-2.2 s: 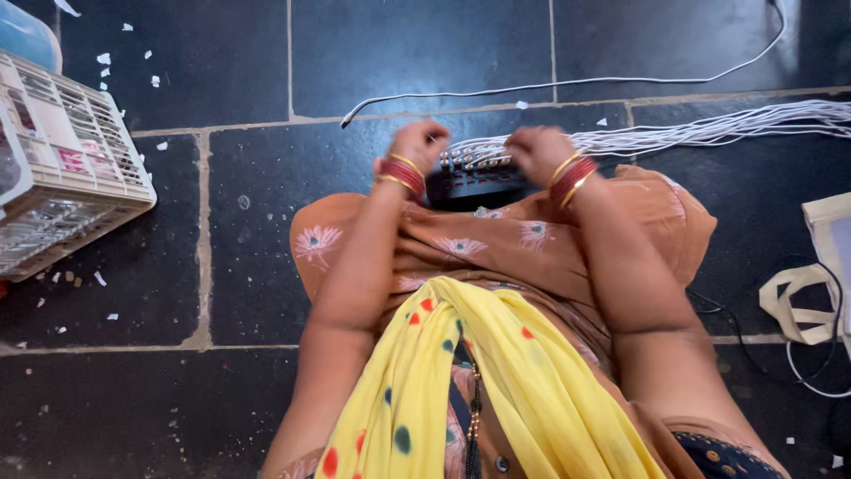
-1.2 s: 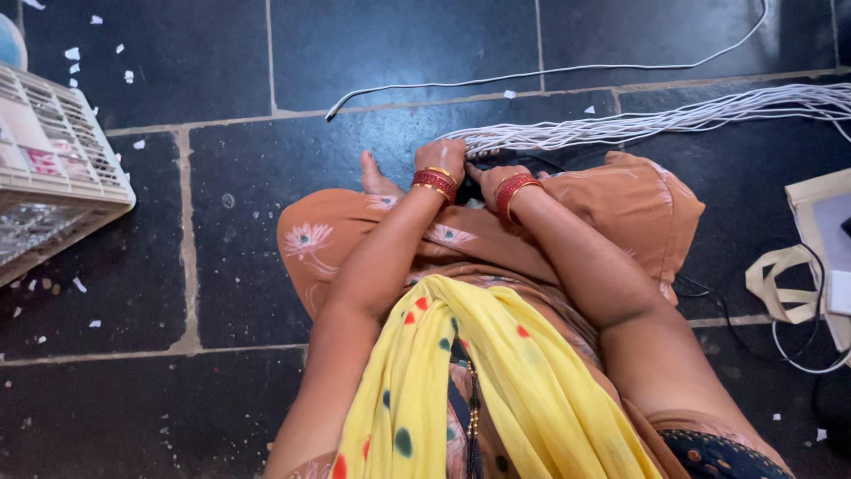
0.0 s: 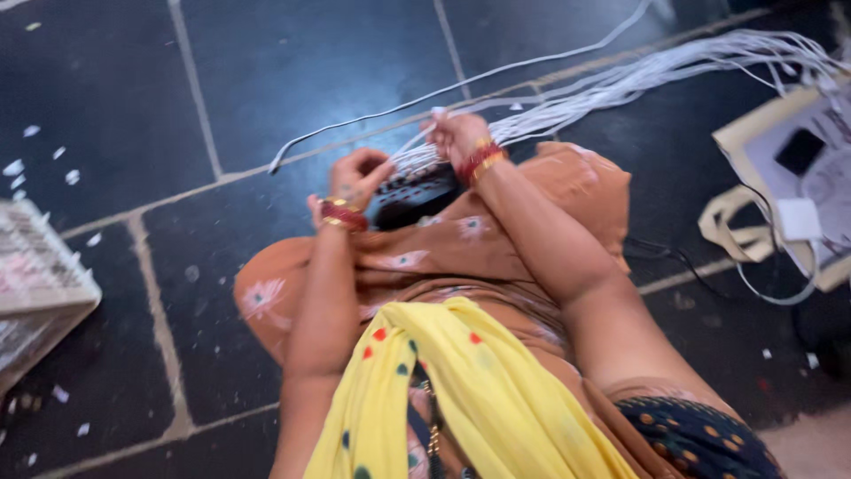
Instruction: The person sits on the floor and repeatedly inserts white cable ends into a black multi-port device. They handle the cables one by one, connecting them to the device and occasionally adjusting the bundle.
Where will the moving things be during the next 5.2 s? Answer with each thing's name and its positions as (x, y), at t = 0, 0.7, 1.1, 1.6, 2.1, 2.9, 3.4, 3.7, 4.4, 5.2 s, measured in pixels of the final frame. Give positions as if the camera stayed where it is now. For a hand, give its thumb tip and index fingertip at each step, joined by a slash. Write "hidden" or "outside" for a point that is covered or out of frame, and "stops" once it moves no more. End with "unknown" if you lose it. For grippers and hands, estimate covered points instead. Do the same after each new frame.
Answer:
white charging cable: (558, 93) (517, 71) (537, 77) (532, 80) (528, 73) (503, 79) stops
left hand: (390, 165)/(388, 162) (264, 163)/(258, 161) (288, 177)/(281, 173) (278, 176)/(272, 174) (288, 163)/(287, 158) (267, 153)/(261, 142) (370, 163)/(367, 157) (405, 177)/(408, 174) (411, 177)/(411, 177) (403, 161)/(400, 161)
right hand: (435, 111)/(428, 122) (614, 31)/(616, 30) (630, 15)/(631, 12) (619, 35)/(608, 42) (632, 18)/(622, 19) (605, 11)/outside (454, 114)/(452, 114) (444, 206)/(428, 189) (437, 199)/(417, 183) (424, 154)/(420, 154)

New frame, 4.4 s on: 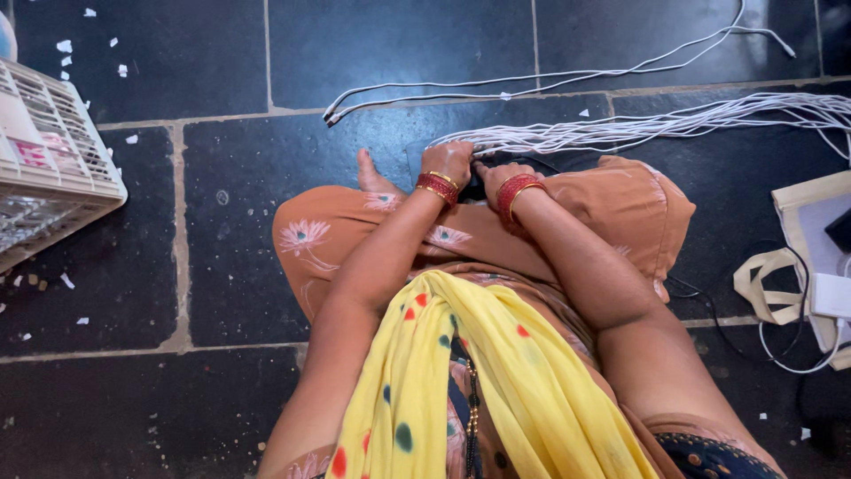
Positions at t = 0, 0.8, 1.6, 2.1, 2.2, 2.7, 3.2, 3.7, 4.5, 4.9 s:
white charging cable: hidden (673, 128) (704, 79) (658, 91) (645, 83) (611, 76) (597, 98) stops
left hand: (467, 156)/(466, 156) (472, 137)/(467, 136) (356, 121)/(352, 116) (340, 127)/(338, 119) (342, 121)/(338, 112) (343, 114)/(340, 102) (361, 95)/(360, 80) (405, 112)/(398, 99) (470, 239)/(467, 239) (467, 237)/(467, 236)
right hand: (492, 184)/(474, 163) (492, 135)/(487, 134) (730, 45)/(746, 38) (699, 54)/(713, 42) (721, 46)/(738, 36) (723, 31)/(724, 32) (635, 23)/(646, 4) (541, 85)/(541, 86) (464, 209)/(477, 200) (456, 201)/(469, 185)

